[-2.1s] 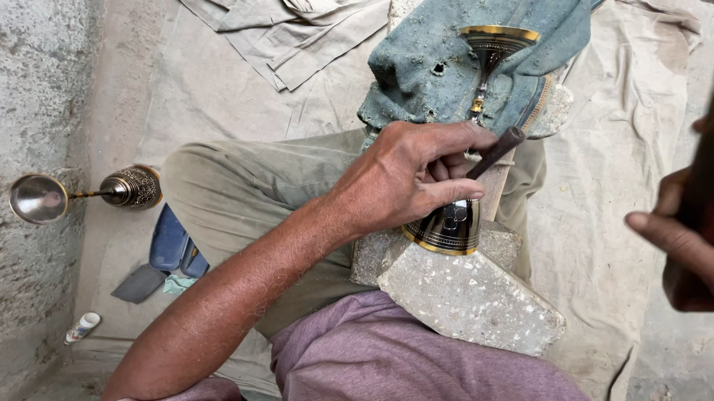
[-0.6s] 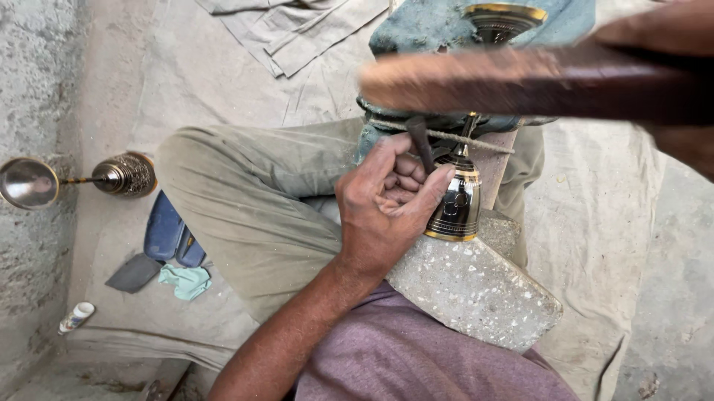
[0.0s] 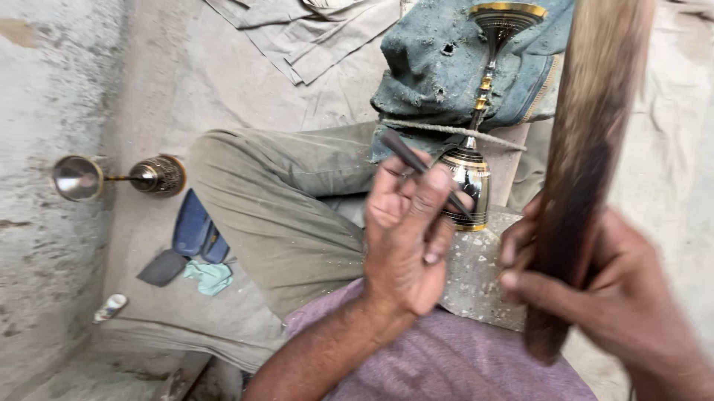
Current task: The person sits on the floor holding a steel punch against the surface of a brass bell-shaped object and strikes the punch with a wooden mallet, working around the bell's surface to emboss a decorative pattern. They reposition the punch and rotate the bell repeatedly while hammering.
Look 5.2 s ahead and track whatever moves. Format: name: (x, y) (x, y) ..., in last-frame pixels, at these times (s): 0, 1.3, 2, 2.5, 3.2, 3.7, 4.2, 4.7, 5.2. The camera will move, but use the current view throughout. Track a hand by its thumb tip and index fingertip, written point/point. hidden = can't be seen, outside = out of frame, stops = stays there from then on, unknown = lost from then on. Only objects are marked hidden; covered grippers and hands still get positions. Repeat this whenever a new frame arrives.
wooden mallet stick: (589, 156) (594, 194) (597, 120) (639, 131) (617, 164) (613, 215) (607, 237) (649, 247) (599, 260)
dark steel punch: (425, 173) (449, 164) (463, 166) (504, 151) (532, 155) (539, 174) (554, 203) (547, 202) (535, 227)
left hand: (437, 179)/(425, 162) (475, 182)/(456, 174) (491, 172)/(469, 163) (515, 173)/(501, 138) (524, 183)/(531, 139) (518, 200)/(533, 162) (527, 222)/(568, 191) (515, 219)/(553, 189) (518, 227)/(554, 216)
right hand: (509, 278)/(522, 216) (511, 274)/(537, 208) (672, 149)/(668, 101) (593, 131)/(585, 99) (619, 208)/(642, 204) (608, 260)/(621, 253) (567, 268)/(581, 266) (577, 263)/(592, 262) (576, 265)/(594, 264)

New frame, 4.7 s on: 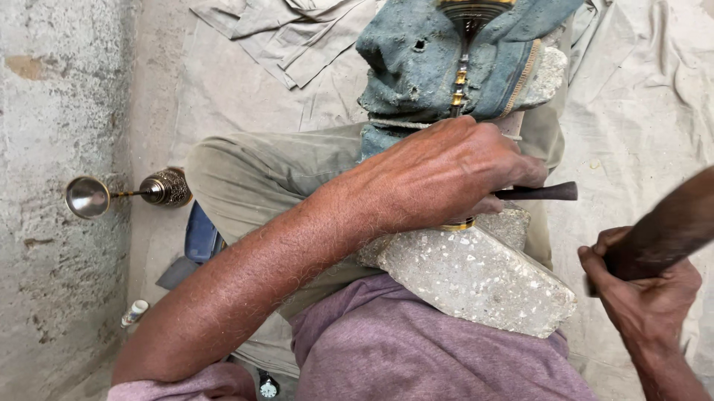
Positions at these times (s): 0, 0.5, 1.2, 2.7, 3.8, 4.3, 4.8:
wooden mallet stick: (664, 232) (608, 248) (649, 56) (678, 119) (588, 96) (610, 85) (624, 36)
dark steel punch: (530, 194) (517, 222) (426, 156) (476, 122) (494, 114) (479, 121) (455, 129)
left hand: (498, 213)/(535, 180) (499, 223)/(536, 209) (444, 180)/(426, 149) (474, 157)/(478, 106) (479, 155)/(488, 103) (472, 157)/(477, 101) (464, 162)/(449, 113)
right hand: (585, 253)/(601, 251) (584, 254)/(604, 253) (640, 170)/(662, 135) (606, 200)/(634, 155) (622, 156)/(629, 120) (611, 144)/(614, 133) (589, 98)/(566, 61)

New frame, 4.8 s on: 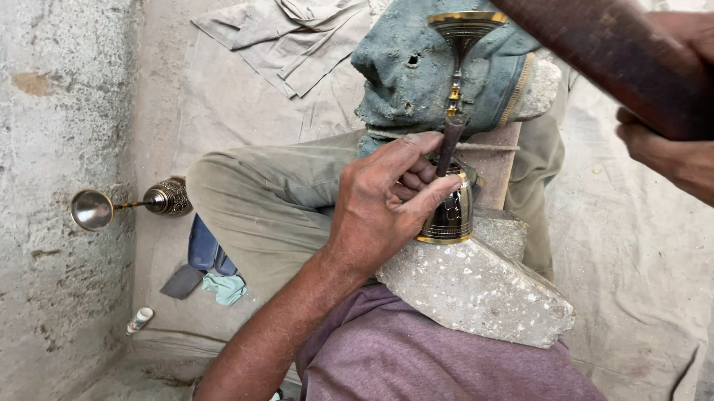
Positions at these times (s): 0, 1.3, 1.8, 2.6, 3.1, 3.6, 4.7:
wooden mallet stick: (619, 56) (460, 154) (542, 122) (562, 85) (617, 68) (636, 142) (608, 255)
dark steel punch: (447, 150) (420, 206) (415, 161) (455, 143) (482, 151) (507, 169) (333, 134)
left hand: (457, 184)/(441, 135) (425, 223)/(420, 200) (434, 187)/(421, 165) (474, 164)/(458, 137) (486, 182)/(478, 133) (505, 196)/(514, 148) (379, 147)/(369, 105)
right hand: (585, 118)/(560, 81) (501, 227)/(488, 183) (534, 208)/(543, 162) (616, 109)/(635, 24) (639, 157)/(644, 100) (643, 223)/(638, 169) (551, 286)/(573, 251)

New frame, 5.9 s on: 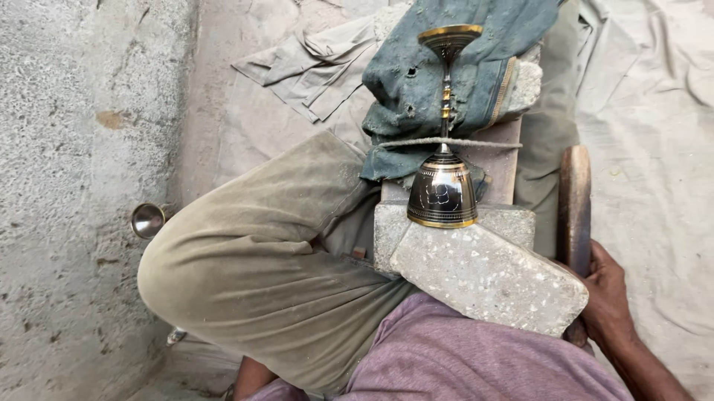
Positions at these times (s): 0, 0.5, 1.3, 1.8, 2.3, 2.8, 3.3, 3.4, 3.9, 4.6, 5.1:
wooden mallet stick: (575, 228) (568, 230) (558, 220) (669, 150) (644, 28) (528, 62) (488, 21) (516, 85) (510, 84) (538, 71) (591, 17)
reddish-brown punch: hidden hidden (419, 163) (420, 151) (412, 154) (423, 155) (422, 150) (424, 153) (427, 153) (434, 151) (436, 150)
left hand: (278, 201)/(269, 197) (249, 193)/(238, 193) (433, 186)/(427, 155) (437, 168)/(420, 134) (442, 162)/(415, 151) (446, 161)/(412, 139) (448, 164)/(415, 134) (448, 164)/(417, 133) (450, 169)/(421, 134) (455, 172)/(427, 130) (452, 172)/(430, 127)
right hand: (544, 256)/(555, 235) (539, 261)/(555, 234) (533, 246)/(542, 222) (595, 185)/(616, 139) (612, 129)/(623, 84) (666, 46)/(590, 9) (619, 39)/(560, 7) (617, 46)/(568, 31) (623, 61)/(567, 37) (671, 82)/(627, 75) (626, 78)/(599, 56)

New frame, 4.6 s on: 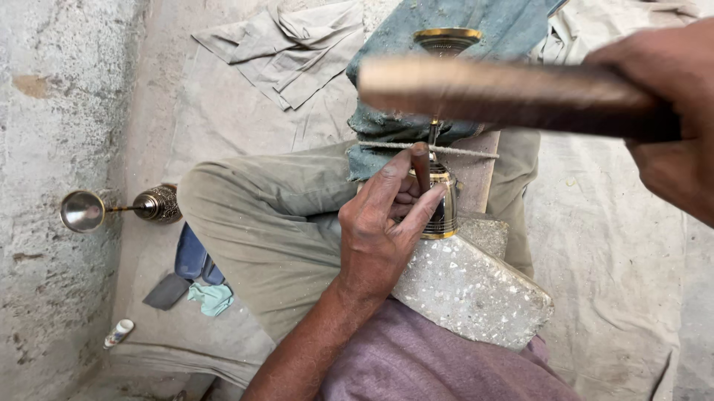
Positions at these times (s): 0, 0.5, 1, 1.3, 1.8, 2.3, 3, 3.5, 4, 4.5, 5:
wooden mallet stick: (524, 96) (582, 52) (560, 121) (561, 118) (628, 61) (578, 117) (510, 153) (488, 165) (516, 129) (532, 109) (519, 126)
reddish-brown punch: (423, 172) (424, 170) (427, 169) (428, 167) (431, 167) (433, 167) (372, 160) (380, 182) (401, 175) (401, 175) (413, 177)
left hand: (442, 195)/(417, 149) (439, 193)/(420, 146) (438, 193)/(424, 141) (438, 193)/(426, 143) (438, 194)/(426, 141) (439, 193)/(429, 142) (386, 180)/(374, 135) (391, 200)/(380, 163) (416, 194)/(403, 160) (429, 185)/(399, 166) (435, 186)/(407, 152)
right hand: (643, 124)/(606, 111) (607, 115)/(586, 91) (607, 127)/(588, 106) (605, 134)/(591, 111) (590, 137)/(578, 110) (561, 127)/(549, 99) (543, 234)/(532, 200) (491, 240)/(471, 195) (530, 219)/(520, 184) (649, 124)/(617, 89) (607, 109)/(580, 89)

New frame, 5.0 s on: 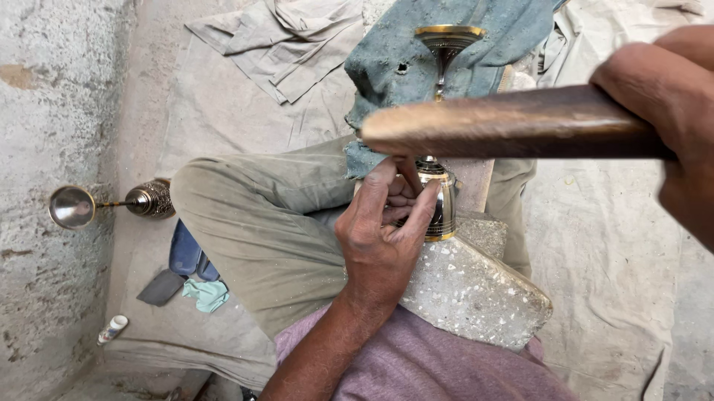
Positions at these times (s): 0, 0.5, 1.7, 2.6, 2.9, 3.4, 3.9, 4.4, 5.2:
wooden mallet stick: (524, 125) (519, 98) (605, 63) (598, 81) (563, 138) (578, 104) (640, 63) (549, 136) (478, 173)
reddish-brown punch: (411, 177) (414, 172) (427, 175) (430, 173) (431, 174) (434, 171) (438, 171) (378, 157) (384, 187)
left hand: (434, 187)/(405, 151) (437, 193)/(410, 152) (440, 198)/(420, 151) (438, 197)/(425, 149) (439, 198)/(429, 145) (438, 200)/(432, 148) (441, 197)/(436, 144) (397, 182)/(378, 134) (393, 209)/(386, 167)
right hand: (620, 108)/(591, 87) (631, 99)/(603, 84) (617, 124)/(606, 96) (631, 145)/(619, 127) (628, 153)/(616, 132) (625, 164)/(613, 138) (607, 160)/(593, 131) (577, 214)/(571, 176) (503, 250)/(487, 209)

